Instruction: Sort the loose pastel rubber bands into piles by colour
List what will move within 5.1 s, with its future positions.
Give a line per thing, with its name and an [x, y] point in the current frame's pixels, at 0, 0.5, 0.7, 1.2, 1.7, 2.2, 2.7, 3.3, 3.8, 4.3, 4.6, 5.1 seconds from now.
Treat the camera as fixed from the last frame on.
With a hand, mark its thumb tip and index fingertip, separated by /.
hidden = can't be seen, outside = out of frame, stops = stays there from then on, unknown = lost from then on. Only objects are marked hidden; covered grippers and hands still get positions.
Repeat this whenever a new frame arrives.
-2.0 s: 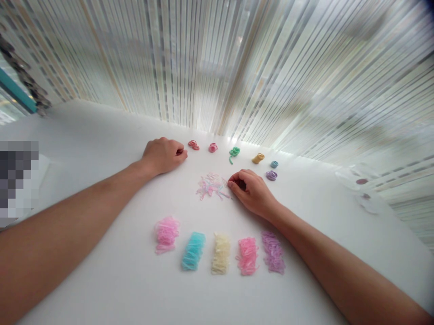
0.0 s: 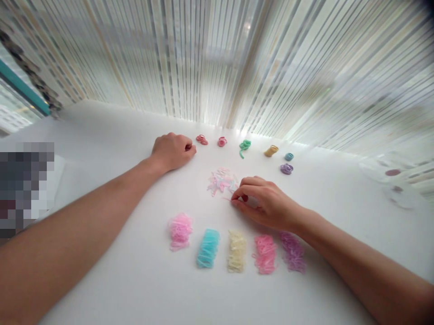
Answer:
light pink rubber band: [227, 200] [227, 204] [227, 206] [238, 190] [205, 219] [179, 231] [180, 228] hidden hidden hidden hidden hidden
left hand: [191, 148]/[184, 156] [192, 148]/[185, 155] [192, 148]/[186, 155] [193, 148]/[188, 153] [193, 148]/[191, 152] [195, 149]/[192, 151] [196, 149]/[192, 152] [194, 148]/[188, 153] [192, 148]/[186, 154] stops
right hand: [236, 200]/[234, 205] [237, 202]/[234, 205] [238, 204]/[235, 206] [246, 191]/[247, 195] [219, 221]/[220, 228] [194, 228]/[190, 237] [195, 225]/[190, 230] [279, 170]/[279, 173] [270, 183]/[268, 180] [266, 181]/[264, 182] stops

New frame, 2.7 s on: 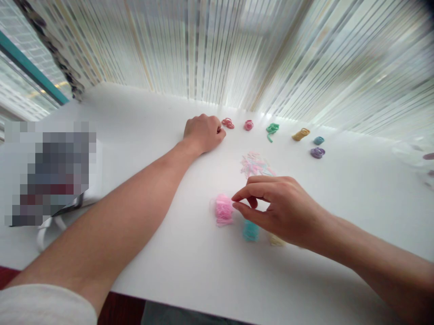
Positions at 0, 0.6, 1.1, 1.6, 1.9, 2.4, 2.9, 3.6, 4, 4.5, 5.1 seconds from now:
left hand: [222, 131]/[216, 135] [219, 130]/[212, 137] [218, 130]/[210, 137] stops
right hand: [239, 201]/[234, 207] [314, 152]/[311, 155] [301, 165]/[298, 162] [299, 163]/[294, 164] [298, 164]/[292, 165] [297, 166]/[293, 165] [297, 166]/[292, 165] [297, 166]/[292, 166] [295, 166]/[292, 166] [281, 175]/[276, 175] [275, 172]/[272, 173]

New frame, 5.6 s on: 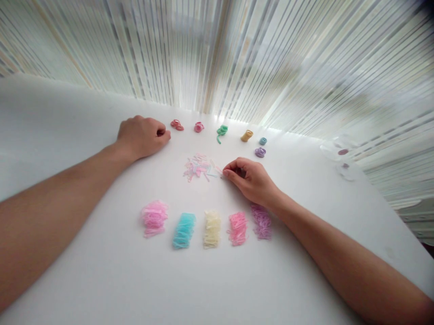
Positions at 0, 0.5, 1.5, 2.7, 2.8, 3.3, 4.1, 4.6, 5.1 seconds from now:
coral pink rubber band: [218, 171] [236, 178] [240, 229] hidden hidden hidden hidden hidden hidden
right hand: [224, 172]/[224, 174] [242, 183]/[248, 186] [252, 229]/[252, 239] [239, 164]/[246, 173] stops

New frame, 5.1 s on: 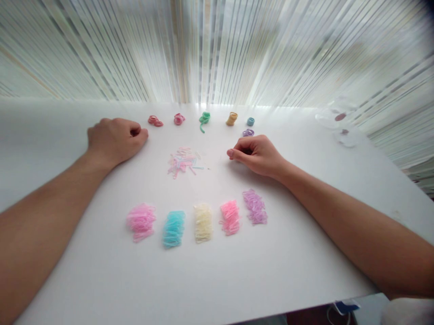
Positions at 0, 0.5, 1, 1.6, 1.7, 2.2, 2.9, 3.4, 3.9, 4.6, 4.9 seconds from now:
pale yellow rubber band: hidden hidden hidden hidden hidden [198, 157] [204, 160] [203, 160] [209, 169] [202, 227] [202, 229]
left hand: [144, 133]/[136, 141] [144, 133]/[138, 141] [146, 134]/[142, 144] [146, 134]/[140, 145] [145, 134]/[140, 145] [144, 134]/[139, 145] [146, 135]/[139, 145] [145, 135]/[140, 145] [146, 135]/[145, 142] stops
right hand: [227, 153]/[233, 161] [226, 155]/[233, 162] [219, 152]/[227, 157] [200, 154]/[197, 153] [201, 155]/[195, 154] [201, 156]/[203, 158] [211, 158]/[211, 155] [207, 158]/[210, 159] [215, 169]/[223, 173] [212, 225]/[214, 233] [212, 227]/[213, 235]

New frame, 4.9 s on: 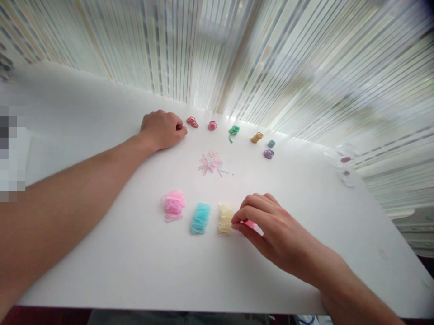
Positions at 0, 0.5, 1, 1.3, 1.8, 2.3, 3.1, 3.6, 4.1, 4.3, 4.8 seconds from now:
pale yellow rubber band: hidden hidden hidden hidden hidden [216, 156] [218, 156] [221, 152] [224, 151] [226, 154] [240, 195]
right hand: [236, 222]/[234, 230] [237, 223]/[236, 228] [261, 187]/[260, 193] [254, 161]/[255, 165] [223, 155]/[223, 158] [220, 157]/[219, 157] [224, 153]/[223, 156] [229, 150]/[230, 155] [233, 150]/[235, 156] [236, 152]/[237, 158] [251, 193]/[251, 202]

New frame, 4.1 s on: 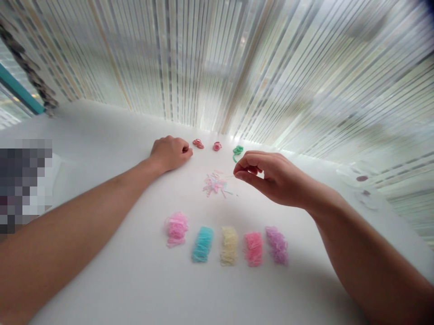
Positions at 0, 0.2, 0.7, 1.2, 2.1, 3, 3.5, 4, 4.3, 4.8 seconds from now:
pale yellow rubber band: [228, 174] [230, 177] [244, 221] [231, 247] [230, 248] hidden hidden hidden hidden hidden
right hand: [237, 174]/[238, 179] [239, 176]/[240, 181] [255, 220]/[256, 230] [242, 250]/[240, 259] [244, 253]/[241, 260] [284, 192]/[283, 188] [277, 185]/[277, 185] [241, 167]/[241, 170] [228, 174]/[227, 176] [228, 183]/[225, 184]

